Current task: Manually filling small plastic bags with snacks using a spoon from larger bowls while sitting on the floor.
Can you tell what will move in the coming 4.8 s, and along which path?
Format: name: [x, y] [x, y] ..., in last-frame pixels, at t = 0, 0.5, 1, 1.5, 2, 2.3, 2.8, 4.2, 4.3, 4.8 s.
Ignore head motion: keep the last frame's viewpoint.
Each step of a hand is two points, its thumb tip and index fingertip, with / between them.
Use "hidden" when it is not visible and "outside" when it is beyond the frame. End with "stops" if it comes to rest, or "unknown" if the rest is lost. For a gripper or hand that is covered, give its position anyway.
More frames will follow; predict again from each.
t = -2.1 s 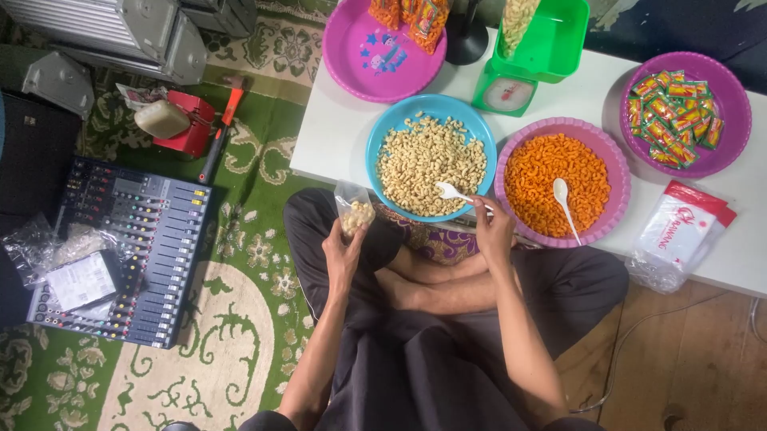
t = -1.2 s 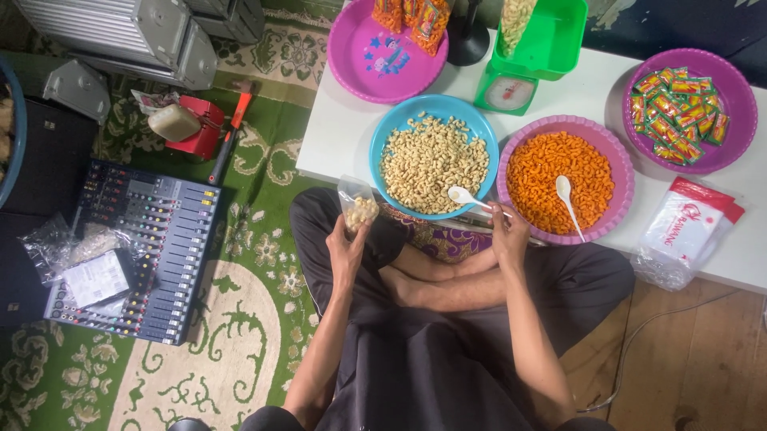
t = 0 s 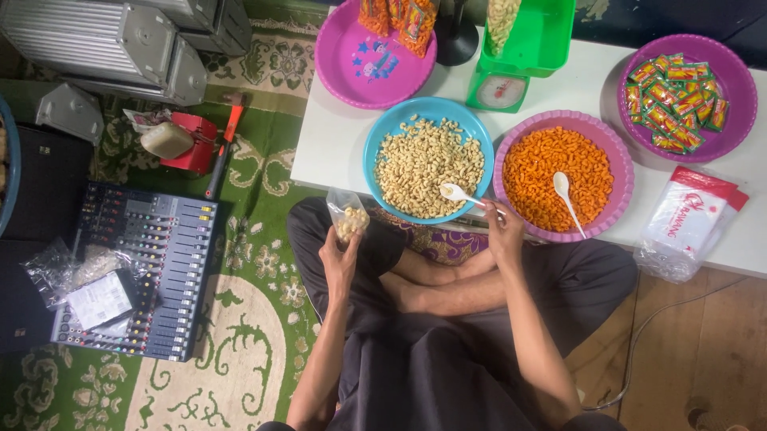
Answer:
small clear plastic snack bag: [348, 217] [379, 211] [421, 205] [341, 200] [360, 211] [363, 213] [363, 212] [356, 210] stops
white plastic spoon: [467, 198] [485, 187] [443, 207] [481, 190] [468, 189] [461, 189] [463, 191] [470, 193] stops
left hand: [362, 230]/[349, 230] [391, 228]/[376, 221] [426, 233]/[413, 221] [354, 214]/[340, 208] [371, 226]/[357, 219] [373, 229]/[360, 221] [372, 228]/[360, 221] [365, 225]/[353, 221] stops
right hand: [489, 205]/[482, 200] [517, 195]/[507, 190] [460, 231]/[454, 219] [497, 195]/[494, 192] [479, 194]/[473, 192] [468, 191]/[462, 190] [486, 195]/[477, 192] [493, 198]/[484, 193] stops

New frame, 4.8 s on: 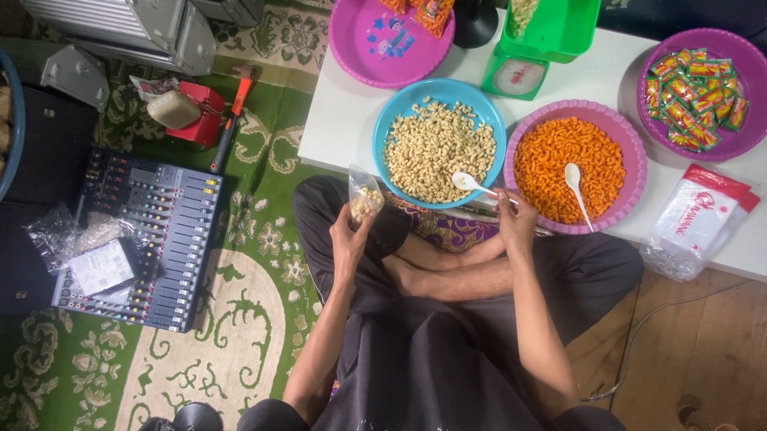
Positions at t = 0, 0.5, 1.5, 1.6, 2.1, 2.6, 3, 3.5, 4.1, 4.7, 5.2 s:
small clear plastic snack bag: [366, 196] [368, 197] [423, 197] [428, 199] [374, 195] [353, 193] [359, 194] [378, 195] [434, 196] [377, 197] [368, 200]
white plastic spoon: [481, 188] [470, 187] [484, 190] [458, 201] [483, 182] [475, 185] [476, 189] [489, 183] [458, 200] [491, 180] [475, 184]
left hand: [375, 212]/[362, 208] [377, 213]/[364, 207] [426, 221]/[412, 209] [429, 223]/[416, 210] [385, 212]/[372, 201] [364, 209]/[351, 201] [369, 210]/[356, 203] [388, 214]/[374, 204] [439, 221]/[423, 211] [386, 216]/[373, 207] [376, 216]/[364, 208]
right hand: [503, 196]/[496, 191] [488, 191]/[480, 189] [509, 205]/[503, 196] [479, 218]/[469, 207] [501, 192]/[498, 186] [496, 191]/[487, 188] [499, 196]/[493, 189] [515, 195]/[507, 187] [471, 219]/[467, 209] [500, 189]/[499, 184] [495, 194]/[487, 189]

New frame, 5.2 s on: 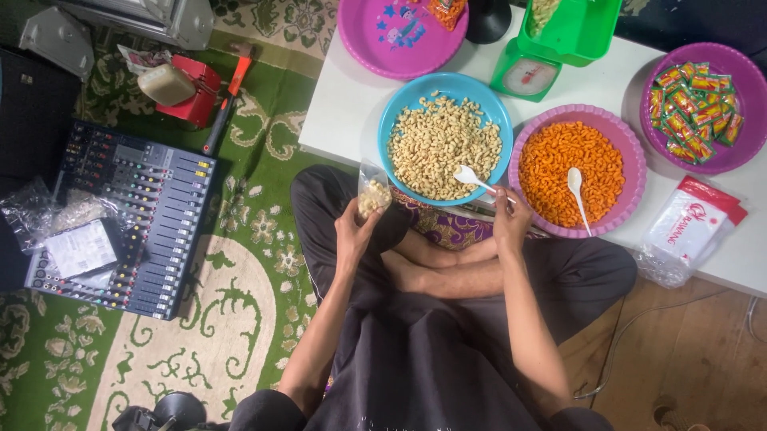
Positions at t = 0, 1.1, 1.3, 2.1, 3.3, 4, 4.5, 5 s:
small clear plastic snack bag: [374, 193] [433, 197] [434, 197] [436, 208] [453, 259] [476, 262] [467, 247] [471, 247]
white plastic spoon: [482, 183] [467, 205] [463, 203] [476, 190] stops
left hand: [382, 210]/[368, 201] [437, 220]/[423, 211] [438, 223]/[424, 211] [442, 239]/[434, 226] [453, 280]/[439, 257] [464, 279]/[461, 225] [466, 270]/[462, 239] [464, 264]/[465, 228]
right hand: [500, 194]/[493, 188] [495, 220]/[484, 207] [493, 223]/[482, 213] [480, 198]/[487, 177] [515, 268]/[483, 251] [502, 268]/[504, 267] [503, 262]/[512, 261] [493, 272]/[487, 261]

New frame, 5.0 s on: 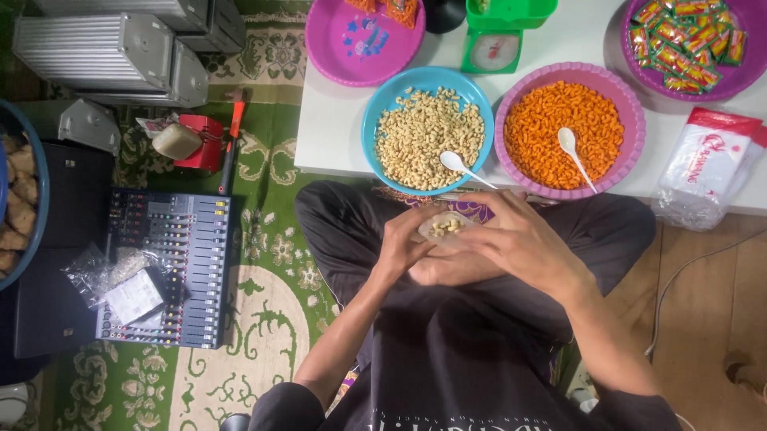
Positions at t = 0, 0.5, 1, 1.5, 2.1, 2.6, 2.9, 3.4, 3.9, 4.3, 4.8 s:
small clear plastic snack bag: [446, 227] [446, 234] [447, 223] [443, 221] [435, 232] [401, 208] [347, 200] [357, 199] [361, 196] stops
white plastic spoon: [466, 171] [466, 171] [466, 171] [466, 171] [466, 171] [466, 171] [469, 179] [463, 166] [429, 148] [462, 164] [430, 175]
left hand: [446, 246]/[443, 211] [449, 242]/[442, 216] [453, 252]/[441, 229] [438, 242]/[433, 215] [438, 246]/[434, 222] [405, 224]/[390, 204] [356, 206]/[336, 199] [362, 205]/[342, 199] [365, 203]/[346, 197] stops
right hand: [465, 247]/[457, 237] [468, 254]/[466, 232] [473, 231]/[467, 221] [443, 253]/[441, 236] [458, 233]/[462, 232] [476, 200]/[474, 181] [473, 194]/[485, 182] [470, 166]/[474, 164] [430, 145]/[429, 145] [460, 164]/[463, 165] [429, 177]/[427, 177]

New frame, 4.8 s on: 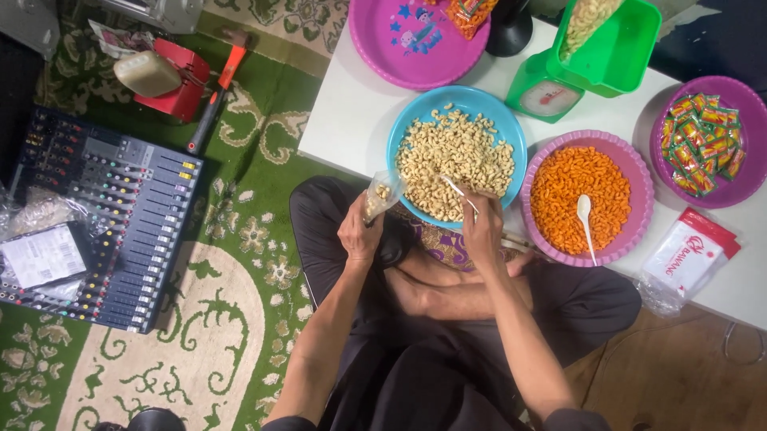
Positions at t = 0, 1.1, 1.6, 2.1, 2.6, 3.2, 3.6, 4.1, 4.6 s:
small clear plastic snack bag: [381, 196] [380, 194] [381, 195] [381, 191] [379, 191] [378, 189] [377, 188] [375, 187] [362, 188]
white plastic spoon: [459, 192] [486, 176] [463, 158] [500, 162] [499, 198] [514, 198] [512, 202] [507, 205] [503, 207]
right hand: [463, 197]/[461, 196] [499, 183]/[497, 185] [470, 163]/[468, 168] [510, 170]/[504, 170] [504, 206]/[503, 208] [524, 210]/[521, 210] [520, 208]/[519, 213] [517, 209]/[518, 212] [517, 214]/[517, 215]

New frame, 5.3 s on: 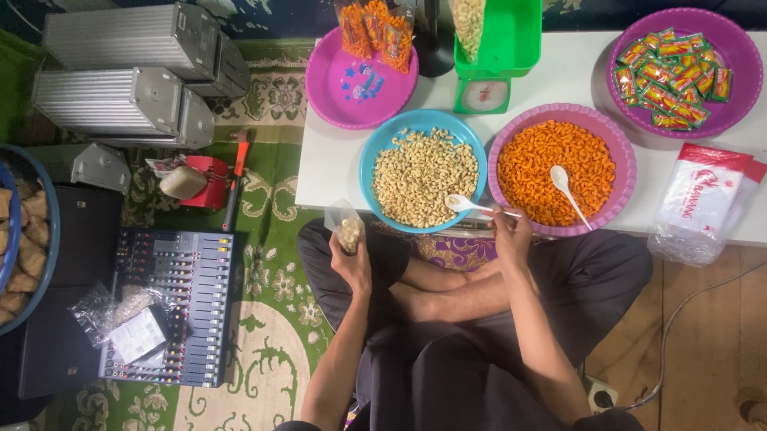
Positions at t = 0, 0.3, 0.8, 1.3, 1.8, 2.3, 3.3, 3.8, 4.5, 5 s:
small clear plastic snack bag: [345, 227] [388, 218] [432, 227] [378, 216] [357, 224] [354, 226] [411, 226] [412, 230] [409, 235] [404, 238]
white plastic spoon: [479, 208] [493, 198] [455, 223] [487, 193] [468, 197] [473, 198] [431, 222] [437, 205] [428, 228] [440, 240]
left hand: [362, 234]/[338, 229] [407, 241]/[385, 222] [441, 254]/[426, 226] [396, 230]/[377, 215] [375, 231]/[354, 223] [373, 233]/[353, 228] [427, 254]/[405, 239] [427, 255]/[409, 237] [411, 253]/[401, 231] [401, 256]/[398, 229]
right hand: [496, 209]/[497, 211] [515, 197]/[516, 199] [465, 227]/[467, 228] [498, 196]/[499, 194] [485, 197]/[482, 198] [491, 204]/[491, 202] [444, 228]/[439, 227] [458, 214]/[450, 209] [441, 237]/[436, 233] [457, 241]/[453, 239]

